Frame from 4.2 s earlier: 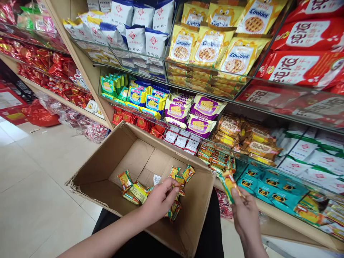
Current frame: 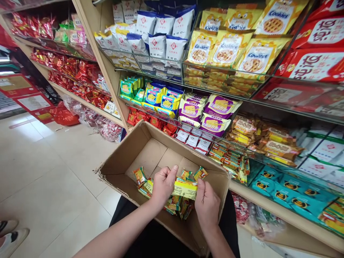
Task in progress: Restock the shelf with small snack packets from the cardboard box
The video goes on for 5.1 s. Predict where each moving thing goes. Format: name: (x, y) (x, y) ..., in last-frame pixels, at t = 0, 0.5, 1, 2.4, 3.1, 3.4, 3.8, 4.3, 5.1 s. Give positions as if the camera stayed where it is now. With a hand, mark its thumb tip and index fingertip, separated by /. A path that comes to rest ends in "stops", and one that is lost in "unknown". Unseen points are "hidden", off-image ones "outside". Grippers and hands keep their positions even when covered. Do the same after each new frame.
yellow-green snack packet: (185, 190) (190, 185) (192, 189) hidden hidden hidden hidden hidden hidden
yellow-green snack packet: hidden hidden hidden hidden hidden hidden hidden (198, 199) (198, 191)
left hand: (177, 167)/(170, 180) (180, 169)/(185, 177) (190, 184)/(188, 168) (188, 208)/(190, 202) (182, 216)/(184, 206) (177, 214)/(181, 204) (191, 215)/(180, 209) (195, 196)/(199, 186) (188, 176)/(183, 187)
right hand: (200, 181)/(194, 184) (201, 190)/(198, 188) (197, 192)/(194, 185) (236, 153)/(236, 153) unknown

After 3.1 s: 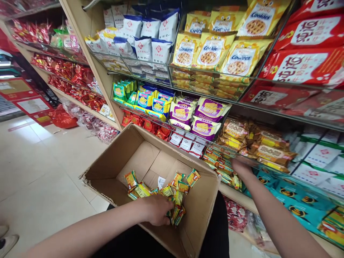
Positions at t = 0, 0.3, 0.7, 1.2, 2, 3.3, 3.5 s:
yellow-green snack packet: hidden hidden hidden (186, 208) (185, 200) (185, 195) (187, 199)
left hand: (170, 226)/(173, 215) (166, 223)/(171, 212) (180, 225)/(169, 218) (181, 205)/(187, 195) (175, 184)/(170, 195) (183, 201)/(181, 178) (179, 186)/(182, 186)

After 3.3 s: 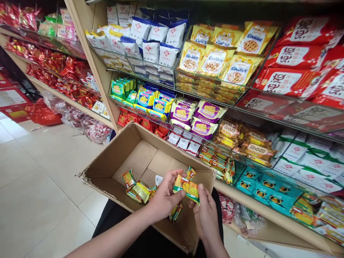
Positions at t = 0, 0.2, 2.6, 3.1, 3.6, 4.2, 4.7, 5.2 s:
yellow-green snack packet: hidden hidden hidden hidden hidden (176, 201) (202, 195) (195, 196)
left hand: (189, 193)/(184, 173) (183, 180)/(184, 181) (172, 215)/(176, 208) (172, 215)/(181, 209) (180, 195)/(179, 193) (181, 207)/(178, 197) (205, 195)/(196, 188) (191, 171)/(186, 184)
right hand: (200, 186)/(194, 187) (202, 188)/(195, 192) (225, 158)/(225, 158) (211, 196)/(208, 195) (210, 195)/(208, 194) (213, 195)/(211, 193) (216, 186)/(210, 191) (209, 184)/(206, 195)

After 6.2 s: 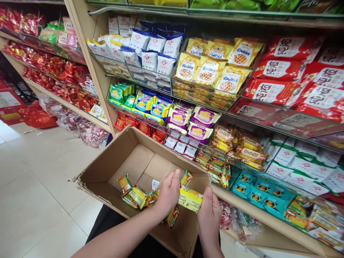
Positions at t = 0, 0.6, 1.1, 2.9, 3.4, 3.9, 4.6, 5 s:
left hand: (179, 170)/(178, 184) (186, 193)/(182, 175) (185, 192)/(184, 173) (189, 211)/(184, 205) (185, 223)/(185, 213) (178, 205)/(181, 195) (174, 179)/(172, 177) (182, 177)/(179, 174)
right hand: (207, 191)/(198, 191) (193, 205)/(197, 203) (194, 203)/(197, 191) unknown

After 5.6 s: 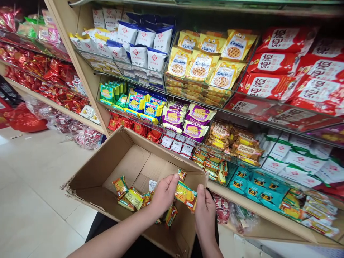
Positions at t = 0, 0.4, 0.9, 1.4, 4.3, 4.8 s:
yellow-green snack packet: (185, 194) (186, 198) (188, 202) (191, 204) hidden hidden
left hand: (180, 176)/(178, 189) (177, 180)/(171, 191) (177, 182)/(175, 195) (189, 198)/(189, 196) (174, 231)/(176, 225) (174, 232)/(177, 222)
right hand: (200, 188)/(192, 190) (201, 189)/(196, 197) (203, 195)/(196, 197) (195, 207)/(192, 198) unknown

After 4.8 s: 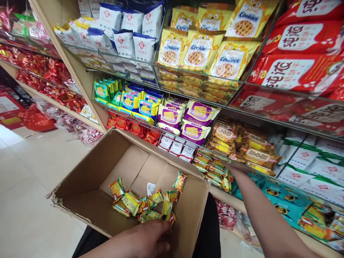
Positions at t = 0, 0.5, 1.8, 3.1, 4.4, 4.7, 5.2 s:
yellow-green snack packet: hidden hidden (186, 210) (182, 224) (222, 204) (238, 178) hidden

